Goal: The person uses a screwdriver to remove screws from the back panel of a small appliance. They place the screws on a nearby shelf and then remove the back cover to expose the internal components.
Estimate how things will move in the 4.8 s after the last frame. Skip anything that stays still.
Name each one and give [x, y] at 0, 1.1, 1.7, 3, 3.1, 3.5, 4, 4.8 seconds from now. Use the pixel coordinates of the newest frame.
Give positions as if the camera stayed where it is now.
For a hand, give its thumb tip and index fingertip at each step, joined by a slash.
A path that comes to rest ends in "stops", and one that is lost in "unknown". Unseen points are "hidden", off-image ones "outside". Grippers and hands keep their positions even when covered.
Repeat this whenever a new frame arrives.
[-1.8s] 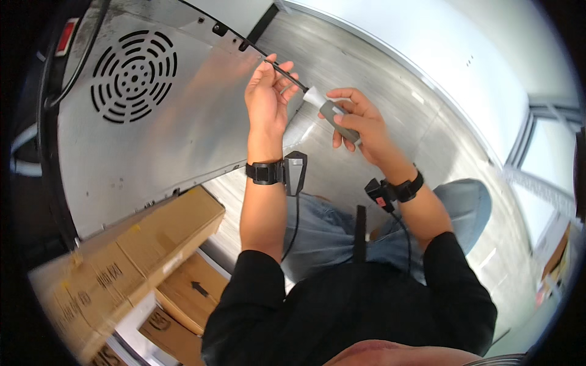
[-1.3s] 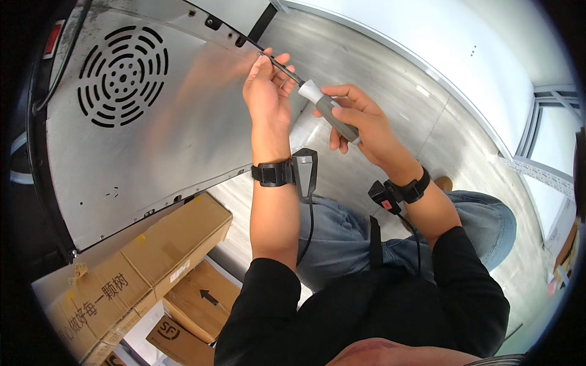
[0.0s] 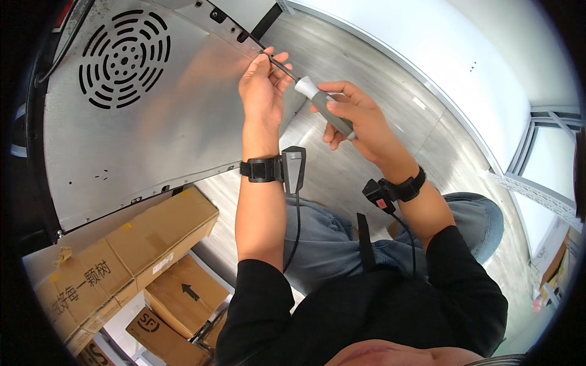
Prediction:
gray and white screwdriver: [309, 90] [308, 98] [309, 96] [307, 97] [309, 96] [308, 98] [307, 97] [360, 87]
left hand: [263, 57]/[274, 51] [276, 56]/[276, 57] [274, 58]/[275, 57] [276, 58]/[275, 57] [282, 59]/[279, 58] [277, 61]/[277, 57] [258, 55]/[272, 56] [308, 45]/[312, 41]
right hand: [332, 102]/[321, 92] [321, 115]/[315, 103] [326, 107]/[316, 102] [323, 113]/[317, 102] [321, 115]/[318, 100] [325, 114]/[315, 104] [322, 117]/[319, 99] [381, 99]/[369, 91]

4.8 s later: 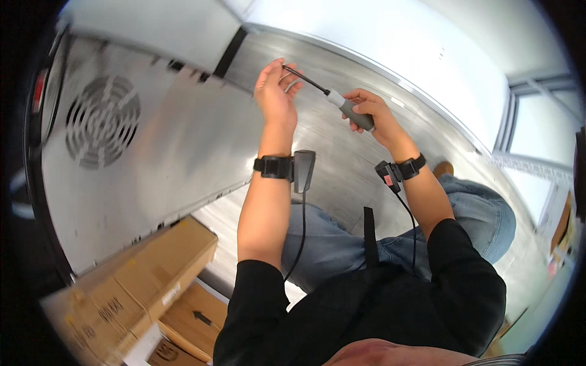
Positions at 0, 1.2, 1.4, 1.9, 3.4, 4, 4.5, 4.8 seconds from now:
gray and white screwdriver: [335, 98] [395, 118] [391, 115] [357, 99] [320, 102] [316, 106] stops
left hand: [278, 65]/[282, 60] [386, 43]/[385, 42] [386, 44]/[385, 41] [336, 68]/[347, 70] [288, 75]/[295, 71] [289, 75]/[291, 76] stops
right hand: [357, 106]/[345, 99] [402, 131]/[398, 124] [399, 129]/[394, 121] [370, 110]/[363, 103] [340, 108]/[328, 105] [328, 116]/[322, 110] [328, 119]/[324, 111] [330, 113]/[320, 114]

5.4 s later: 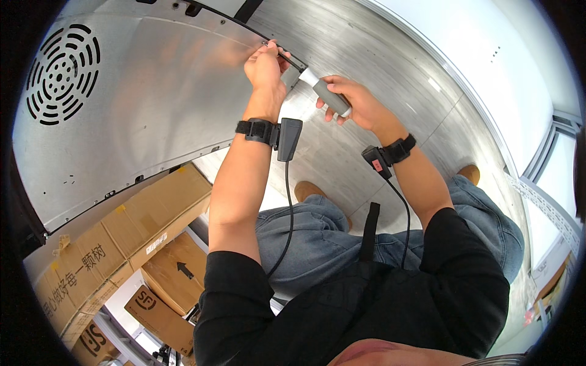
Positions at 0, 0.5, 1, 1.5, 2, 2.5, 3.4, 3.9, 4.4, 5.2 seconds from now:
gray and white screwdriver: [310, 78] [310, 79] [310, 78] [311, 77] [313, 80] [369, 81] [407, 81] [369, 78] [331, 94] [332, 89]
small metal screw: [264, 42] [265, 42] [267, 42] [270, 41] hidden hidden hidden [494, 47] stops
left hand: [274, 42]/[277, 42] [277, 42]/[278, 43] [277, 43]/[278, 44] [277, 42]/[279, 42] [267, 42]/[278, 42] [333, 29]/[337, 30] [391, 32]/[392, 31] [340, 42]/[349, 41] [297, 73]/[303, 69] [298, 67]/[303, 61]
right hand: [327, 89]/[318, 87] [327, 91]/[319, 86] [324, 95]/[319, 85] [323, 93]/[319, 81] [329, 90]/[321, 84] [378, 91]/[373, 88] [412, 92]/[406, 88] [377, 85]/[372, 85] [339, 98]/[339, 99] [346, 93]/[340, 92]

